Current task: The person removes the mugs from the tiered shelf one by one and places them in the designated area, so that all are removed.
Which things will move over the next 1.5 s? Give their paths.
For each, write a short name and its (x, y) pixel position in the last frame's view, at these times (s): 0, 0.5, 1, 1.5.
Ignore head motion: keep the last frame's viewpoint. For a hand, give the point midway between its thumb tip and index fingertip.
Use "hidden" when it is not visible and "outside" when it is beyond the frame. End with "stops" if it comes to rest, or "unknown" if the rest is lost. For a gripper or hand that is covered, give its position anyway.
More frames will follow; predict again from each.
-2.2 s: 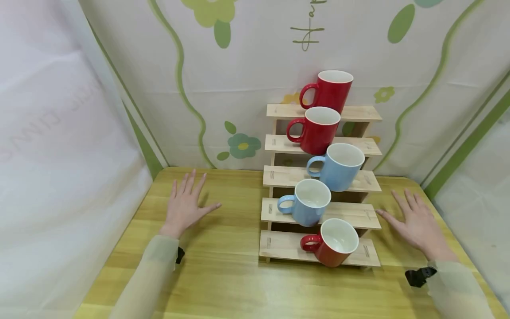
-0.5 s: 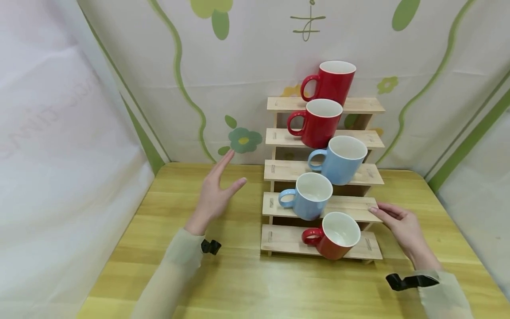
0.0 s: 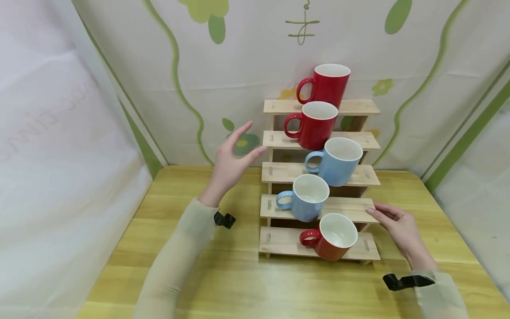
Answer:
left hand: (259, 134) (272, 106) (281, 98) (298, 76)

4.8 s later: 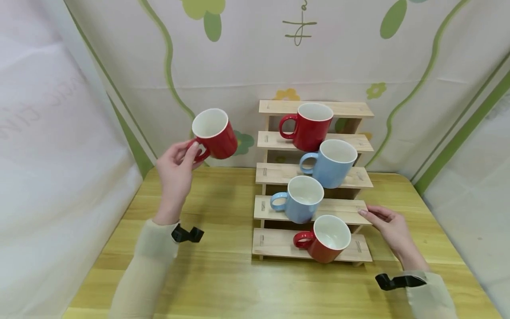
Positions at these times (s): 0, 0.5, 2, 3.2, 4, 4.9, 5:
red mug with white interior: (214, 134) (210, 169) (226, 176) stops
left hand: (196, 142) (197, 180) (220, 183) (221, 161) (241, 136) (271, 124) (274, 123)

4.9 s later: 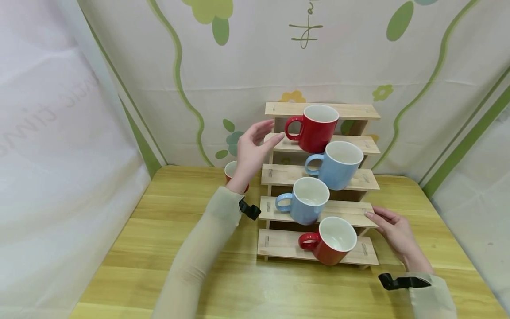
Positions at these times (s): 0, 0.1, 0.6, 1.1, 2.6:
left hand: (277, 126) (279, 125) (291, 122) (296, 121) (300, 120)

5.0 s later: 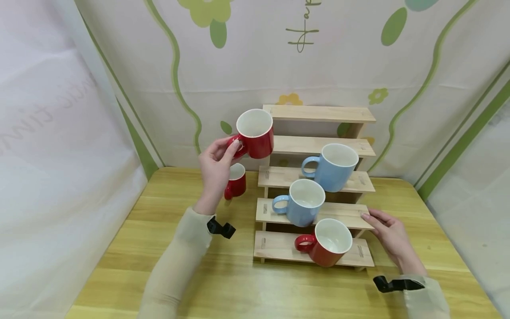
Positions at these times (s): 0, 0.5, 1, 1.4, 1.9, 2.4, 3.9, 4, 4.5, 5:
red mug with white interior: (255, 134) (239, 141) (227, 152) (219, 164) (210, 171) (206, 176) (210, 177) stops
left hand: (237, 139) (220, 149) (208, 161) (202, 172) (193, 181) (190, 186) (200, 182) (201, 183) stops

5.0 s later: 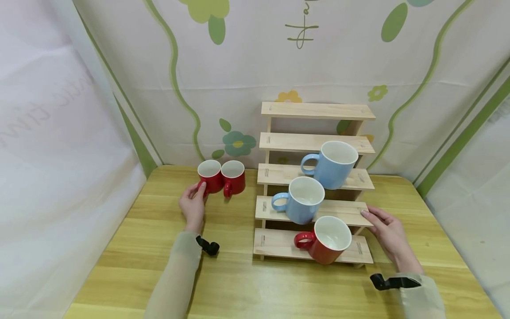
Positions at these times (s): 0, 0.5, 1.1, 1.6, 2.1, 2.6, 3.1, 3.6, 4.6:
left hand: (202, 183) (197, 181) (195, 171) (216, 166) (238, 170) (256, 171) (269, 168) (278, 161) (305, 159)

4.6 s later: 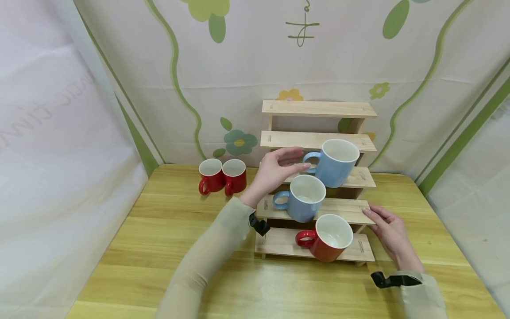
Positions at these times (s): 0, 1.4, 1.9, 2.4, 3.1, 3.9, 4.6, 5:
light blue mug with white interior: (336, 163) (336, 163) (336, 163) (336, 163) (336, 163) (330, 156) (308, 144) (286, 141)
left hand: (306, 157) (316, 159) (319, 159) (317, 156) (316, 158) (310, 155) (286, 148) (265, 147)

